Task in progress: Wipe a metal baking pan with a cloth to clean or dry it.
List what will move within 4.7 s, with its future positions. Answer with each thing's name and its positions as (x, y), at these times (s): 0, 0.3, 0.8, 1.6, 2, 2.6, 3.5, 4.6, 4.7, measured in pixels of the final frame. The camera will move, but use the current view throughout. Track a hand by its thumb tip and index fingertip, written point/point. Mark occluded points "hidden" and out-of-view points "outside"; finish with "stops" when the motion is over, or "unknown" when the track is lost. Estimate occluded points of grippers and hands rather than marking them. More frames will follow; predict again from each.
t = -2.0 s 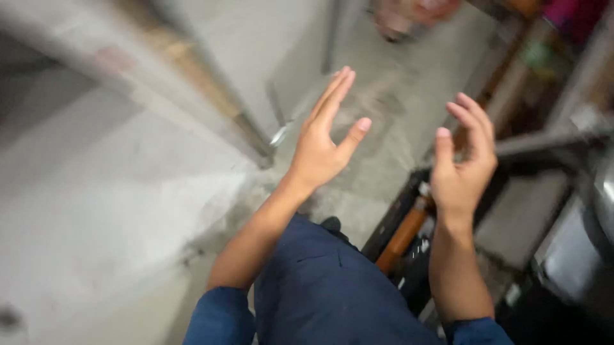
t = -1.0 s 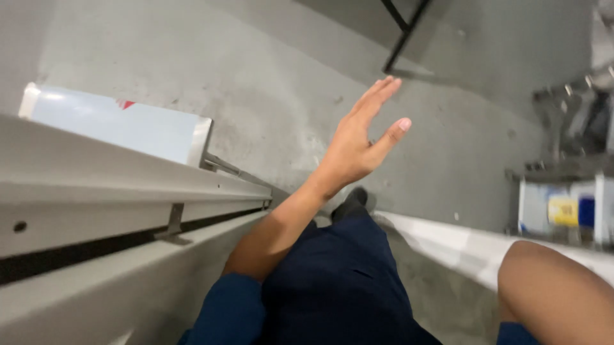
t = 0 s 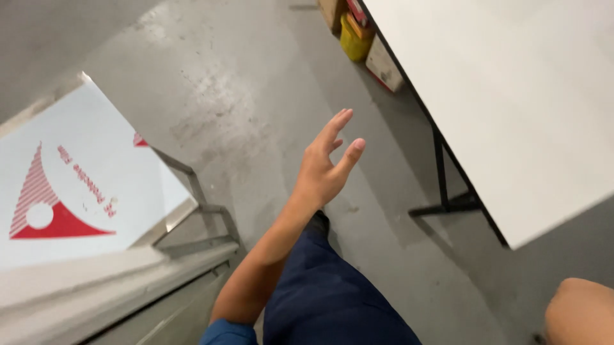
left hand: (361, 143)/(349, 111) (345, 21)/outside outside outside outside outside outside outside outside
right hand: (452, 38)/(467, 15) outside unknown

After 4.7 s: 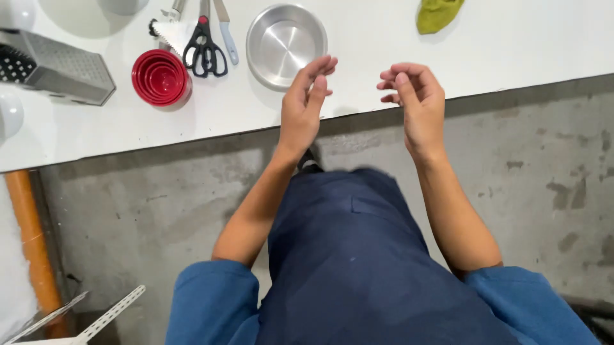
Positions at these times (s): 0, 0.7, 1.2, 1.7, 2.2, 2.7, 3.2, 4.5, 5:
round metal baking pan: (286, 46) (286, 46) (288, 46) (290, 41) (355, 3) (387, 23) (410, 11) outside outside
yellow-green cloth: (438, 14) (438, 14) (438, 14) (438, 14) (434, 2) outside outside (545, 8) (586, 0)
left hand: (323, 78)/(328, 57) (255, 1)/(257, 6) (258, 56)/(251, 54) (264, 55)/(266, 62) (325, 22)/(332, 39) (358, 38)/(357, 50) (387, 28)/(366, 28) outside outside
right hand: (399, 76)/(393, 72) outside (322, 42)/(329, 33) (328, 32)/(337, 31) outside outside outside outside outside

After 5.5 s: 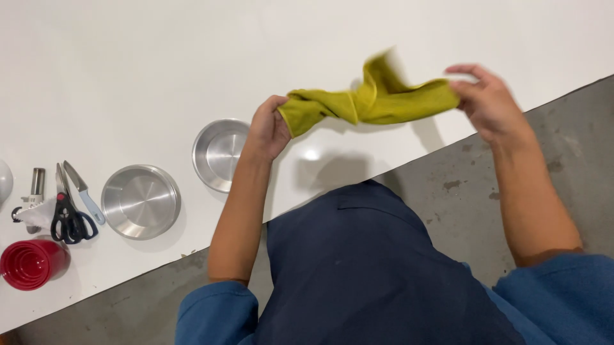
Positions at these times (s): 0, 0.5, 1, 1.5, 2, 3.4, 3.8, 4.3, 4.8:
yellow-green cloth: (369, 101) (342, 92) (347, 38) (376, 72) (351, 60) (336, 112) (319, 104) (321, 102) (328, 153)
left hand: (284, 98)/(302, 100) (243, 61)/(264, 70) (224, 23)/(228, 46) (197, 19)/(220, 45) (241, 41)/(235, 42) (275, 112)/(313, 111) (289, 101)/(290, 104) (291, 109)/(278, 87) (301, 142)/(300, 129)
right hand: (449, 86)/(442, 76) (434, 104)/(425, 80) (464, 15)/outside (549, 4)/(546, 0) (494, 46)/(483, 62) (378, 111)/(346, 93) (357, 93)/(358, 87) (359, 104)/(362, 89) (358, 150)/(352, 139)

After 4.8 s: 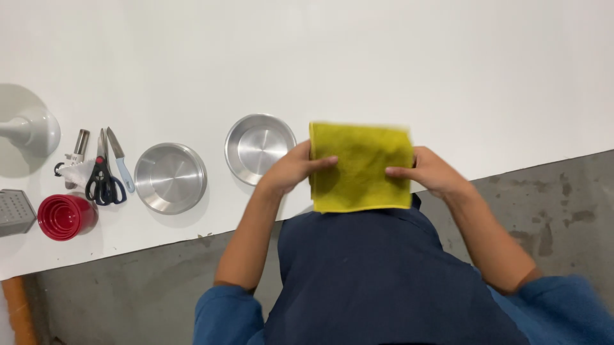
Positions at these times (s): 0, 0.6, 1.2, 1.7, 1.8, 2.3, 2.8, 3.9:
round metal baking pan: (260, 149) (260, 149) (260, 149) (259, 145) (263, 144) (255, 145) (245, 148) (236, 152)
yellow-green cloth: (362, 167) (369, 156) (358, 141) (343, 159) (339, 161) (303, 138) (239, 163) (217, 150)
left hand: (335, 150)/(336, 136) (331, 166)/(329, 150) (377, 190)/(378, 166) (238, 159)/(218, 155) (242, 157)/(228, 155) (229, 142)/(228, 128) (212, 145)/(224, 127) (203, 149)/(216, 130)
right hand: (389, 166)/(384, 153) (392, 159)/(396, 149) (383, 133)/(351, 138) (364, 143)/(338, 140) (359, 147)/(335, 143) (295, 144)/(303, 122) (259, 191)/(237, 176) (216, 180)/(211, 159)

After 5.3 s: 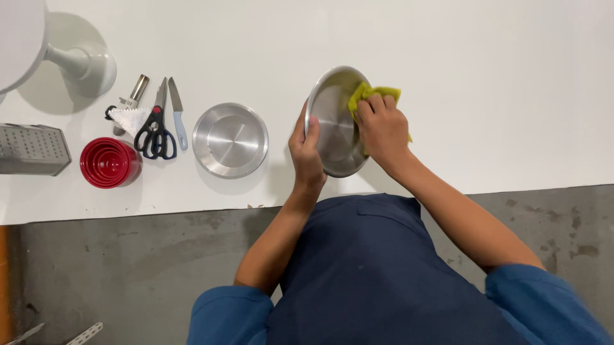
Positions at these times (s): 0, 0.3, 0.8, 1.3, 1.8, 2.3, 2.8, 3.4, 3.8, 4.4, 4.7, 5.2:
round metal baking pan: (339, 121) (346, 115) (337, 103) (341, 99) (348, 100) (340, 90) (340, 94) (334, 92) (349, 76) (379, 91) (388, 93) (397, 92)
yellow-green cloth: (372, 102) (348, 147) (360, 131) (367, 122) (338, 141) (374, 95) (338, 129) (352, 119) (363, 107) (386, 118) (399, 123) (409, 124)
left hand: (312, 117)/(312, 96) (312, 110)/(317, 92) (297, 101)/(307, 82) (300, 91)/(318, 89) (320, 90)/(328, 79) (308, 74)/(317, 58) (303, 85)/(313, 74) (300, 76)/(305, 63) (306, 78)/(319, 68) (344, 97)/(347, 92) (351, 99)/(355, 93) (355, 118)/(365, 103)
right hand: (357, 115)/(360, 110) (342, 163)/(343, 154) (354, 150)/(358, 138) (367, 140)/(361, 137) (339, 164)/(333, 144) (376, 119)/(363, 112) (339, 151)/(332, 138) (351, 148)/(345, 132) (361, 128)/(358, 119) (366, 143)/(372, 127) (393, 143)/(394, 131) (401, 151)/(403, 146)

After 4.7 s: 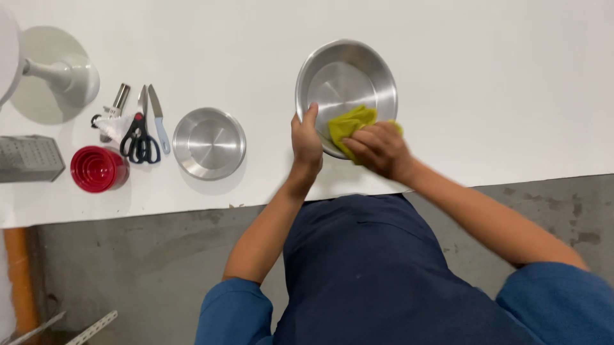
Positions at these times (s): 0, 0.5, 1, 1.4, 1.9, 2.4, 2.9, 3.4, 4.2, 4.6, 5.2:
round metal baking pan: (346, 99) (346, 100) (365, 112) (356, 107) (381, 75) (380, 93) (370, 110) (360, 97) (364, 103) (366, 79) (374, 98)
yellow-green cloth: (353, 129) (358, 132) (377, 143) (380, 123) (386, 108) (394, 117) (382, 130) (375, 119) (396, 105) (381, 110) (398, 117)
left hand: (309, 106)/(316, 99) (306, 128)/(319, 112) (318, 126)/(333, 117) (306, 105)/(323, 104) (334, 101)/(350, 84) (341, 94)/(356, 87) (332, 107)/(344, 99) (323, 105)/(332, 97) (329, 106)/(340, 104) (324, 104)/(332, 90) (334, 102)/(349, 94)
right hand: (349, 149)/(347, 138) (353, 157)/(352, 153) (393, 167)/(377, 159) (391, 145)/(381, 141) (385, 137)/(381, 130) (388, 146)/(391, 138) (398, 144)/(379, 150) (375, 148)/(371, 140) (396, 129)/(389, 129) (377, 140)/(369, 133) (390, 144)/(385, 141)

